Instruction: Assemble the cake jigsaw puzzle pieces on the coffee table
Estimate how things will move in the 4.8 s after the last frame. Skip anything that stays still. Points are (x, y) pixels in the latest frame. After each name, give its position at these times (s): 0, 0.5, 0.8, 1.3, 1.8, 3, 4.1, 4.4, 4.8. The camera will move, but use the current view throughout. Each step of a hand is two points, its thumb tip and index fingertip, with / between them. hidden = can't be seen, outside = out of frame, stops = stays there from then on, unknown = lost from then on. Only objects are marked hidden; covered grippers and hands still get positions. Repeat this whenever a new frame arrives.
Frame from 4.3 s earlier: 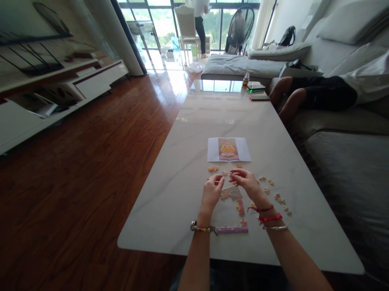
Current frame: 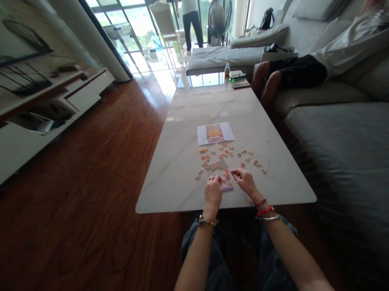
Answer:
pink jigsaw piece: (221, 179) (223, 183) (224, 184) (222, 184) (225, 178) (219, 153) stops
pastel jigsaw piece: (232, 173) (229, 181) (228, 183) (228, 182) (227, 178) (222, 152) stops
left hand: (221, 181)/(222, 182) (222, 186)/(222, 186) (222, 186)/(223, 186) (220, 184)/(220, 185) (225, 180)/(226, 181) (218, 153)/(219, 155) (216, 150)/(217, 151) (218, 151)/(221, 150) (218, 151)/(219, 150)
right hand: (233, 174)/(230, 174) (231, 182)/(228, 183) (231, 185)/(228, 185) (231, 185)/(227, 184) (227, 183)/(226, 180) (223, 151)/(224, 151) (221, 152)/(220, 150) stops

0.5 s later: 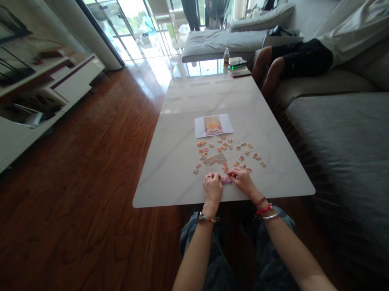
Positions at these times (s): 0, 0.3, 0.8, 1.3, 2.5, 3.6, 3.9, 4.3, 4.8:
pink jigsaw piece: (221, 177) (222, 178) (220, 177) (223, 172) (217, 146) (215, 145) (215, 146) (216, 145) (216, 149)
pastel jigsaw piece: (227, 175) (227, 176) (227, 176) (226, 172) (221, 145) (219, 143) (219, 146) (219, 145) (218, 148)
left hand: (221, 179)/(221, 180) (221, 179)/(221, 180) (218, 178)/(219, 178) (224, 173)/(225, 175) (217, 146)/(217, 148) (214, 142)/(215, 144) (216, 144)/(219, 143) (217, 144)/(218, 143) (218, 148)/(216, 147)
right hand: (230, 176)/(227, 177) (229, 178)/(226, 179) (229, 178)/(225, 178) (226, 176)/(225, 174) (222, 144)/(222, 143) (219, 145)/(218, 143) (220, 148)/(220, 146) (219, 148)/(219, 144) (217, 149)/(217, 147)

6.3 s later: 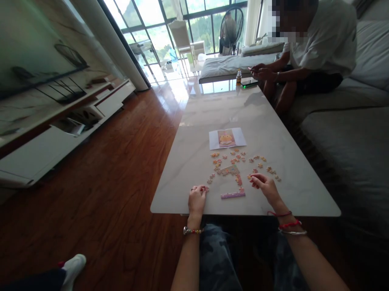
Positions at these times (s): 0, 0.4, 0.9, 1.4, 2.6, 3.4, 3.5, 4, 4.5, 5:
pink jigsaw piece: (207, 189) (215, 186) (217, 183) (225, 158) (227, 168) (244, 173) (244, 173) (237, 168) (231, 163) (231, 164)
pastel jigsaw piece: (250, 177) (265, 172) (273, 162) (270, 168) (259, 166) (246, 171) (247, 172) (264, 173) hidden hidden
left hand: (206, 190)/(207, 189) (214, 187)/(215, 186) (217, 184)/(216, 183) (226, 158)/(225, 157) (227, 169)/(228, 170) (243, 175)/(246, 173) (243, 175)/(246, 172) (235, 170)/(238, 169) (230, 166)/(233, 164) (229, 167)/(232, 166)
right hand: (252, 178)/(251, 177) (268, 172)/(265, 172) (276, 160)/(273, 159) (271, 171)/(271, 167) (260, 166)/(259, 166) (247, 171)/(248, 175) (248, 171)/(248, 174) (268, 173)/(269, 176) (263, 160)/(262, 159) (277, 166)/(276, 164)

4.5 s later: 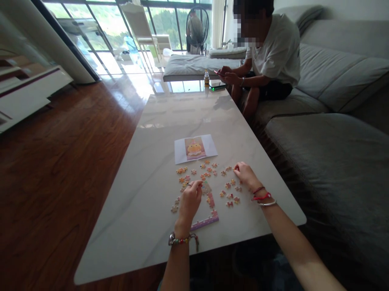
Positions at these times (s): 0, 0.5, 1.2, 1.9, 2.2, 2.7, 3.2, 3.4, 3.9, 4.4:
pink jigsaw piece: (201, 183) (201, 185) (175, 187) (167, 198) (168, 200) (172, 206) (168, 201) (175, 205) (178, 189) (182, 170)
orange jigsaw piece: (184, 170) (184, 170) (184, 170) (184, 170) (180, 169) (176, 174) (212, 173) (234, 177) (221, 179) (187, 168)
yellow-orange jigsaw piece: (179, 171) (179, 171) (179, 171) (179, 171) (178, 173) (175, 177) (172, 181) stops
left hand: (199, 188)/(203, 184) (199, 189)/(203, 186) (174, 190)/(177, 185) (167, 202)/(169, 199) (168, 202)/(169, 201) (174, 209)/(174, 206) (170, 203)/(169, 201) (175, 210)/(175, 206) (169, 214)/(173, 210) (186, 173)/(181, 170)
right hand: (236, 172)/(235, 171) (250, 179)/(249, 177) (223, 185)/(224, 184) (189, 173)/(187, 168) (179, 172)/(179, 172) (175, 179)/(177, 177) (210, 175)/(209, 175) (235, 179)/(235, 179) (223, 182)/(220, 183) (186, 169)/(186, 170)

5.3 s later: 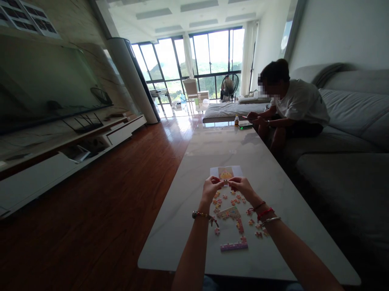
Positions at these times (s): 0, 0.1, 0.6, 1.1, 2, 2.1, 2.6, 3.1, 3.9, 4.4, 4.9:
pink jigsaw piece: (224, 182) (224, 182) (224, 200) (219, 213) (231, 206) (231, 206) (229, 205) (218, 212) (220, 210) stops
orange jigsaw piece: (227, 182) (227, 182) (227, 200) (239, 214) (243, 212) (240, 217) (240, 223) (223, 212) hidden hidden hidden
left hand: (225, 182)/(220, 182) (225, 182)/(220, 182) (225, 201)/(221, 200) (220, 220)/(220, 216) (230, 211)/(233, 212) (230, 211)/(233, 212) (228, 212)/(231, 205) (218, 218)/(218, 213) (224, 218)/(221, 211) stops
right hand: (228, 182)/(228, 184) (228, 183)/(227, 185) (229, 202)/(229, 204) (240, 214)/(240, 218) (244, 213)/(244, 215) (242, 218)/(242, 220) (244, 227)/(242, 228) (225, 213)/(225, 217) (228, 211)/(227, 211) stops

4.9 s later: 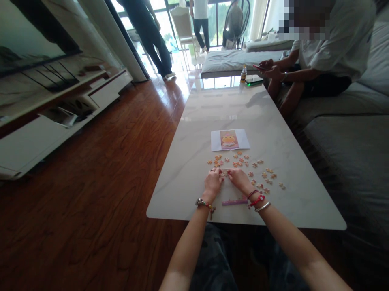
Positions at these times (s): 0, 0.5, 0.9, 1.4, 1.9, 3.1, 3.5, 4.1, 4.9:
pink jigsaw piece: (221, 171) (219, 172) (219, 172) (220, 171) (219, 169) (235, 174) (239, 174) (220, 173) (218, 171)
left hand: (223, 178)/(222, 174) (222, 177)/(219, 172) (222, 177)/(218, 175) (223, 175)/(221, 173) (218, 174)/(220, 172) (235, 176)/(233, 174) (238, 183)/(242, 175) (219, 176)/(219, 173) (216, 173)/(218, 173)
right hand: (229, 174)/(228, 174) (229, 173)/(228, 175) (229, 173)/(228, 175) (229, 173)/(229, 174) (229, 173)/(229, 175) (241, 172)/(239, 170) (245, 176)/(240, 176) (228, 175)/(227, 175) (230, 173)/(228, 173)

